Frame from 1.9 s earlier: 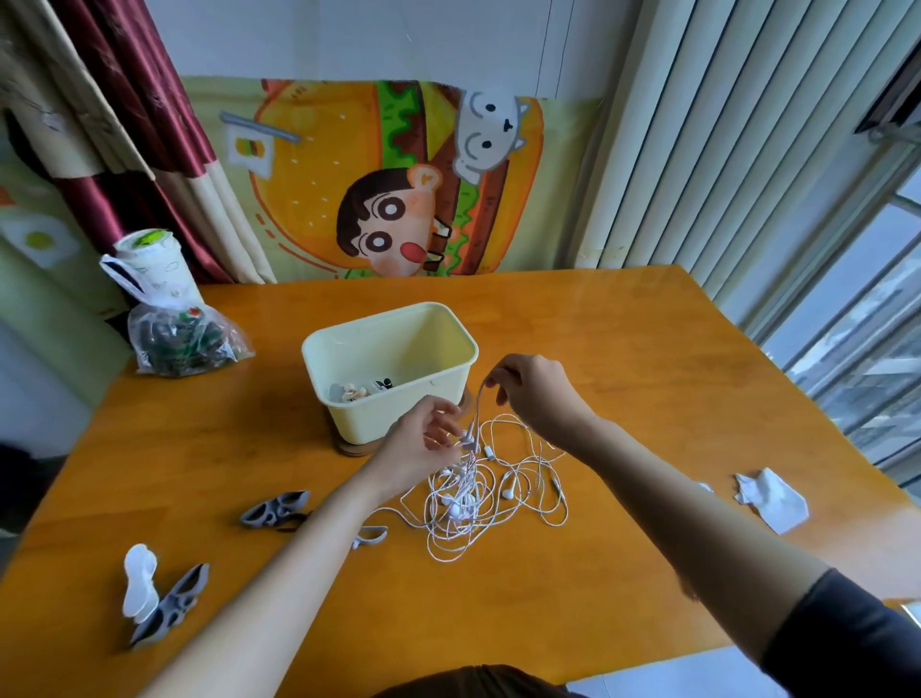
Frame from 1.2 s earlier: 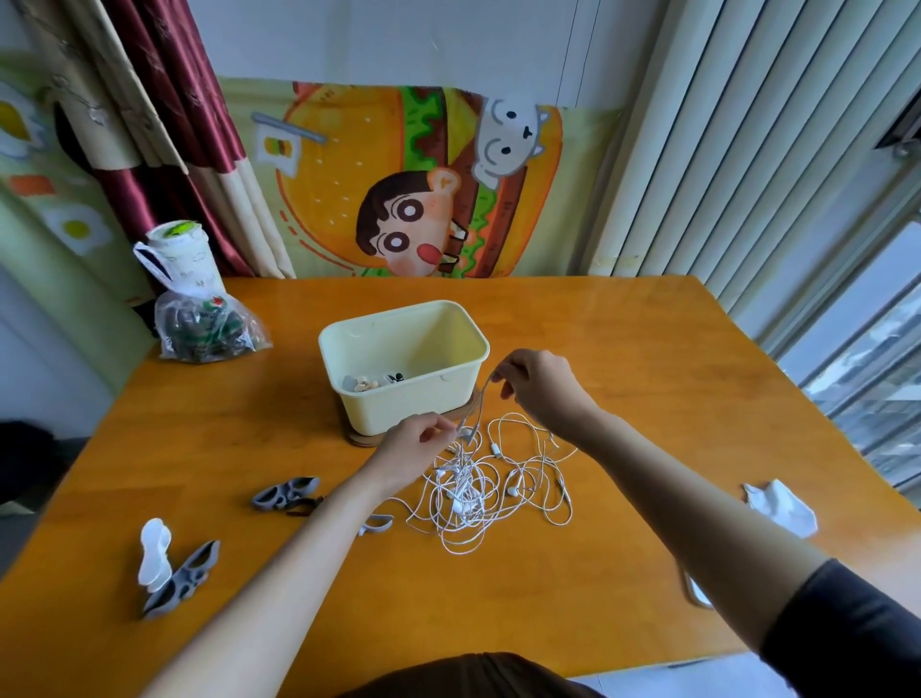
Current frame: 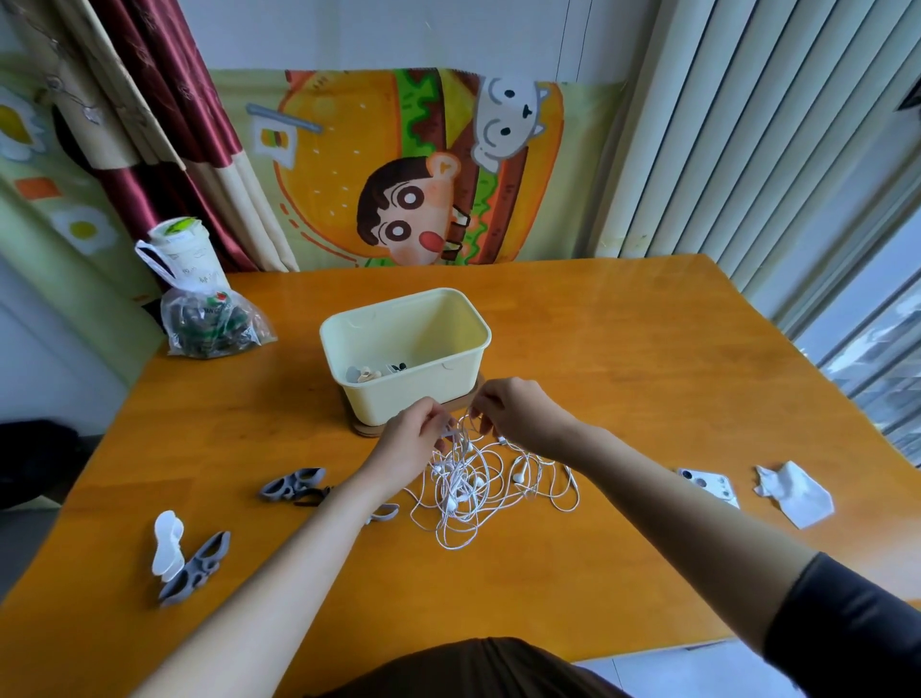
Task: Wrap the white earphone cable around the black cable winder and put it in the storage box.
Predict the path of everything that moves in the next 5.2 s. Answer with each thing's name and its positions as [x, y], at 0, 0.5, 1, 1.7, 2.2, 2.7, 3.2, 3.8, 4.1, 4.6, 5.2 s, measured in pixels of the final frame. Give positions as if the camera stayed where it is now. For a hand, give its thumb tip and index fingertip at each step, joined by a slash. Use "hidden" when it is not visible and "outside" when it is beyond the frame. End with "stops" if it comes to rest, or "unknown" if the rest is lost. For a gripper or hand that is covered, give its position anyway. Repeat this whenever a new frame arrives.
white earphone cable: [469, 478] [467, 481] [495, 484] [472, 487] [474, 490] [474, 493] [469, 491] [465, 491] [465, 500] [457, 503] [455, 503]
black cable winder: [312, 496] [312, 496] [312, 496] [312, 496] [312, 496] [312, 496] [312, 496] [312, 496] [312, 496] [312, 496] [338, 504]
left hand: [444, 409]/[450, 424] [435, 423]/[446, 439] [490, 476]/[491, 475] [435, 431]/[436, 419] [475, 428]/[489, 431] [488, 433]/[488, 470] [447, 448]/[439, 414] [446, 449]/[455, 465] [461, 450]/[473, 462] [413, 440]/[418, 442] [338, 517]/[318, 500]
right hand: [480, 393]/[475, 414] [491, 379]/[484, 401] [519, 367]/[507, 387] [485, 376]/[475, 393] [508, 352]/[493, 367] [505, 379]/[493, 396] [485, 390]/[475, 411] [509, 423]/[503, 439] [467, 472]/[455, 428] [444, 450]/[444, 468] [428, 451]/[429, 470]

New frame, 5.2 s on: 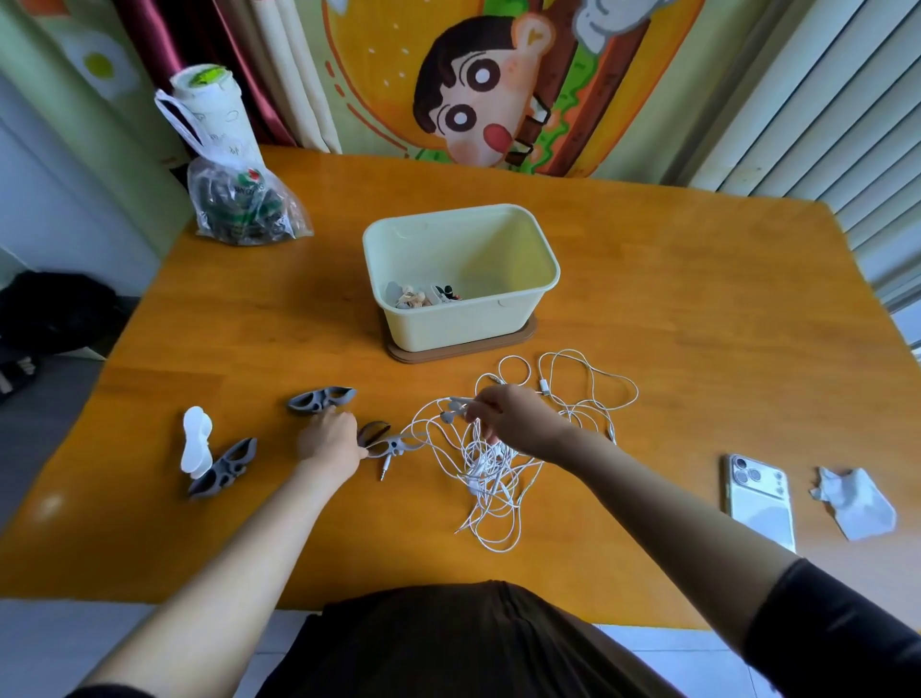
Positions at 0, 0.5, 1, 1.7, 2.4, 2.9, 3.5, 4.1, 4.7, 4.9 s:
black cable winder: [367, 433] [417, 380] [492, 372] [498, 369] [503, 366] [504, 355] [508, 354] stops
left hand: [365, 442]/[346, 420] [426, 396]/[407, 386] [501, 382]/[504, 378] [503, 374]/[509, 373] [490, 361]/[508, 372] [494, 351]/[505, 359] [490, 348]/[494, 369] [494, 347]/[498, 364] [503, 350]/[513, 344] [504, 347]/[510, 345]
right hand: [471, 400]/[469, 419] [501, 346]/[493, 361] [502, 360]/[500, 366] [509, 365]/[506, 377] [501, 361]/[506, 366] [510, 349]/[512, 358] [515, 349]/[516, 359] [516, 344]/[515, 354] [520, 340]/[520, 352] [529, 333]/[524, 341]

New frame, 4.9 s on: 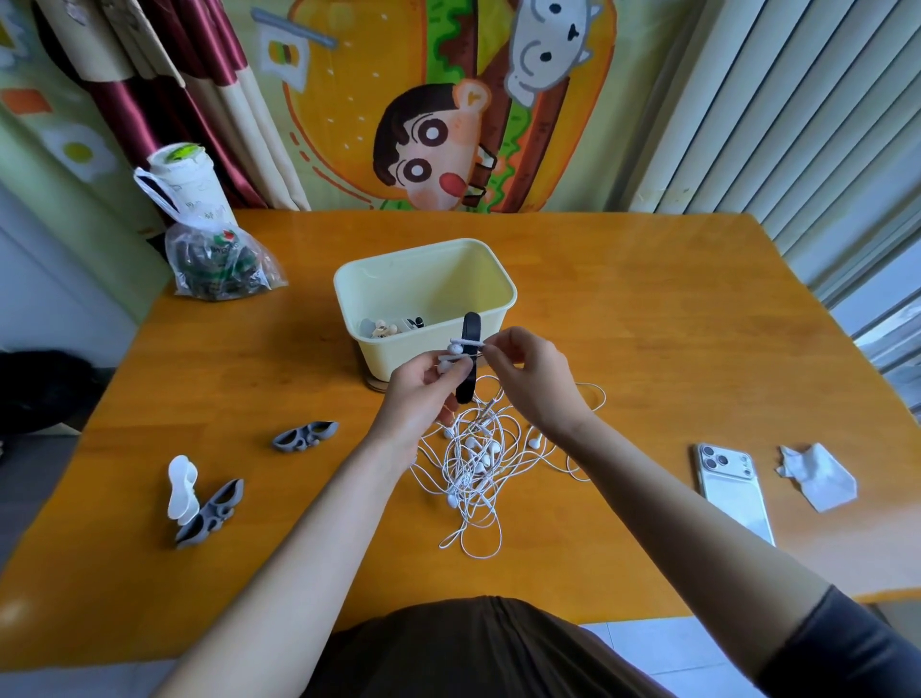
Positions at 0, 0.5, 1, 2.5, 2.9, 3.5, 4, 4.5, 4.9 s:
black cable winder: [469, 355] [470, 359] [466, 360] [464, 355] [467, 362] [465, 362] [464, 369] [451, 383] [467, 382]
left hand: [467, 358]/[473, 356] [472, 360]/[474, 360] [461, 354]/[466, 356] [464, 359]/[460, 376] [459, 360]/[462, 374] [455, 356]/[458, 343] [471, 372]/[468, 359] [453, 384]/[460, 367] [456, 389]/[477, 359]
right hand: [487, 342]/[484, 350] [479, 352]/[473, 345] [474, 360]/[476, 355] [478, 358]/[480, 348] [478, 350]/[485, 341] [476, 356]/[475, 361] [473, 378]/[468, 382] [474, 386]/[472, 390] [492, 359]/[496, 360]

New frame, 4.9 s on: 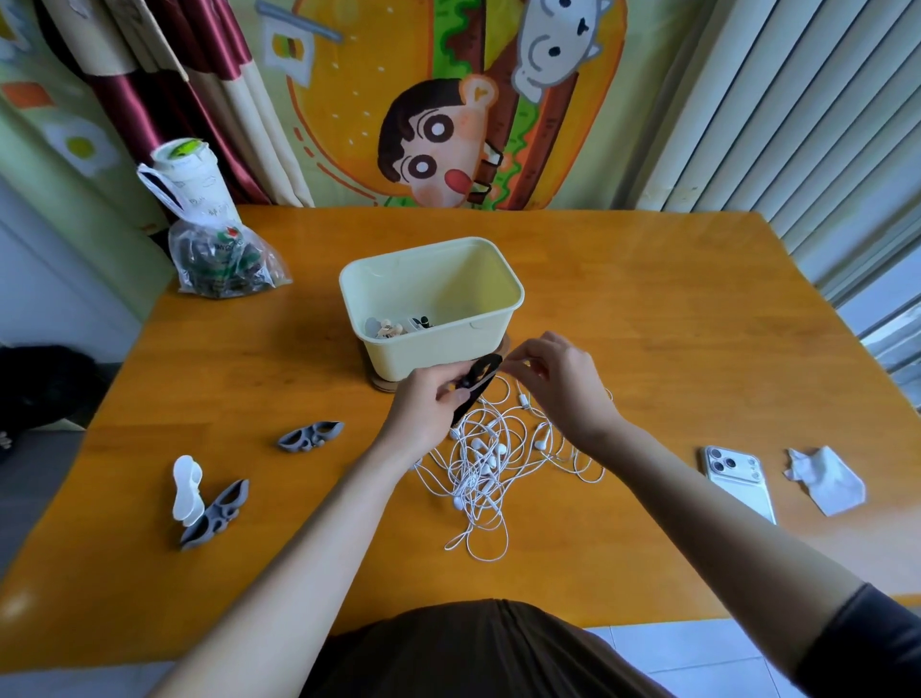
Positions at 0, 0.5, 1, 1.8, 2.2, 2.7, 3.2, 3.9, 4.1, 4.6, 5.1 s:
black cable winder: [475, 384] [473, 385] [475, 388] [484, 338] [477, 334] [478, 362] [495, 384] [467, 331] [459, 329] [462, 339] [479, 389]
left hand: [464, 392]/[485, 361] [460, 389]/[483, 360] [466, 385]/[493, 361] [477, 345]/[495, 317] [473, 338]/[486, 315] [461, 365]/[474, 335] [481, 386]/[504, 349] [463, 343]/[475, 313] [455, 338]/[456, 311] [455, 343]/[464, 316] [465, 385]/[480, 356]
right hand: [501, 362]/[505, 363] [510, 354]/[507, 357] [515, 338]/[507, 344] [496, 352]/[485, 370] [495, 365]/[467, 385] [491, 378]/[482, 394] [527, 348]/[521, 349] [492, 360]/[485, 379] [482, 368]/[476, 389] [481, 384]/[479, 402] [511, 356]/[512, 365]

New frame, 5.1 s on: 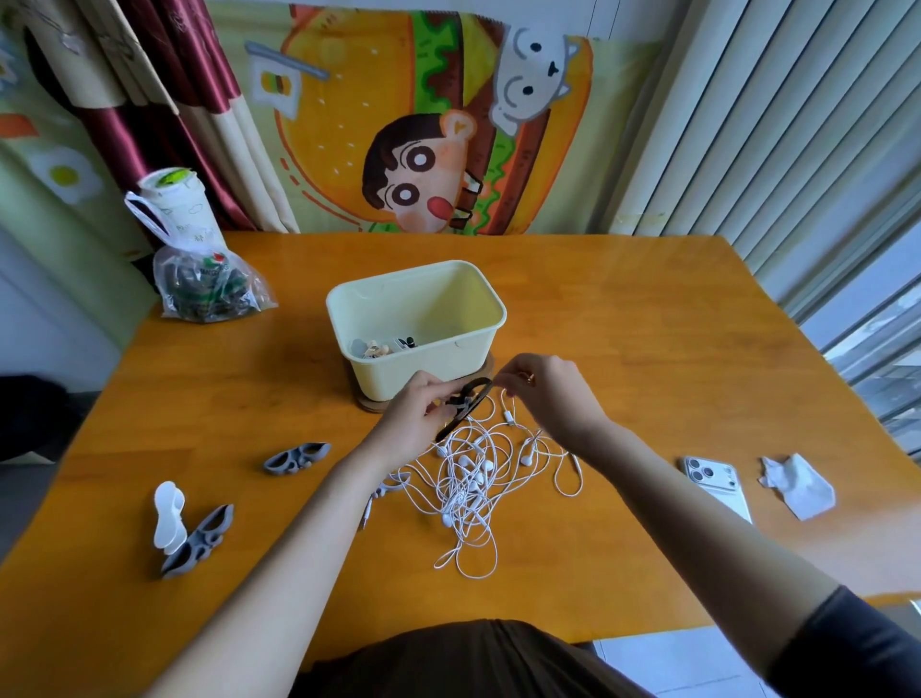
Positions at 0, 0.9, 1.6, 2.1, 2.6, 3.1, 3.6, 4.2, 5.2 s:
black cable winder: [465, 404] [455, 350] [439, 347] [427, 345] [432, 342] [443, 346] [464, 391] [484, 407] [457, 351]
left hand: [451, 401]/[465, 373] [451, 359]/[460, 328] [436, 355]/[435, 329] [424, 354]/[432, 328] [431, 351]/[440, 320] [441, 354]/[450, 328] [445, 392]/[457, 360] [470, 414]/[495, 389] [456, 360]/[461, 332]
right hand: [495, 372]/[497, 381] [481, 384]/[474, 410] [472, 397]/[461, 425] [486, 386]/[466, 410] [490, 404]/[496, 432] [487, 408]/[501, 430] [491, 387]/[492, 410] [517, 371]/[515, 370] [489, 398]/[473, 424]

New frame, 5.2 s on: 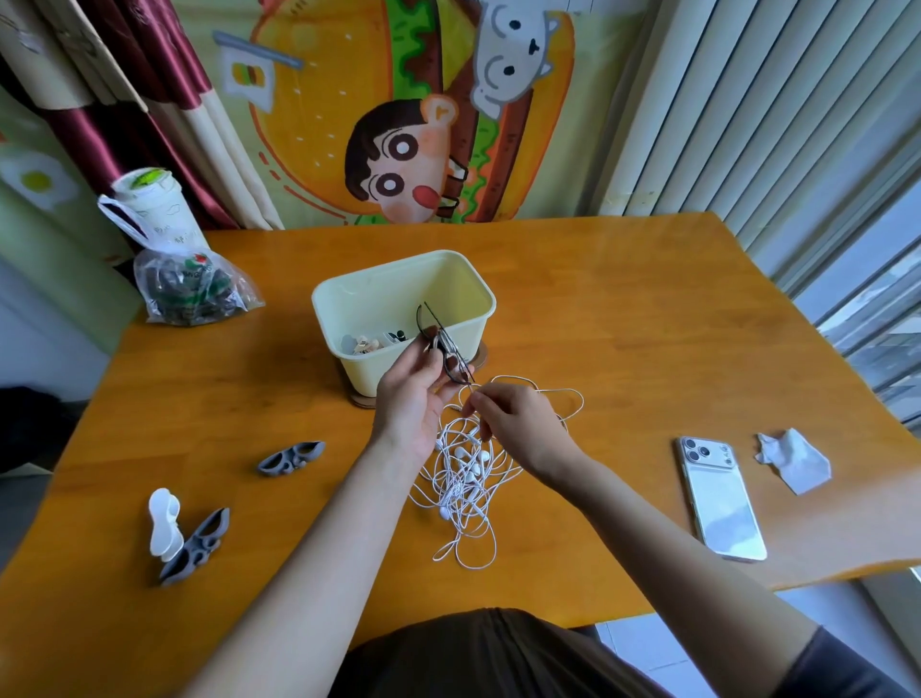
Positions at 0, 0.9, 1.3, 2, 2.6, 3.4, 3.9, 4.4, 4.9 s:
black cable winder: [445, 344] [478, 410] [479, 408] [461, 363] [442, 356] [486, 376] [435, 336] [437, 348] [458, 374]
left hand: [444, 353]/[448, 324] [463, 412]/[482, 382] [469, 416]/[491, 383] [458, 373]/[470, 339] [438, 367]/[444, 337] [481, 385]/[495, 355] [439, 349]/[441, 315] [437, 361]/[437, 332] [446, 379]/[456, 348]
right hand: [479, 390]/[464, 417] [522, 351]/[515, 377] [525, 343]/[517, 367] [492, 372]/[485, 409] [468, 392]/[461, 426] [511, 351]/[503, 378] [479, 379]/[465, 408] [485, 393]/[474, 421] [480, 410]/[470, 435]

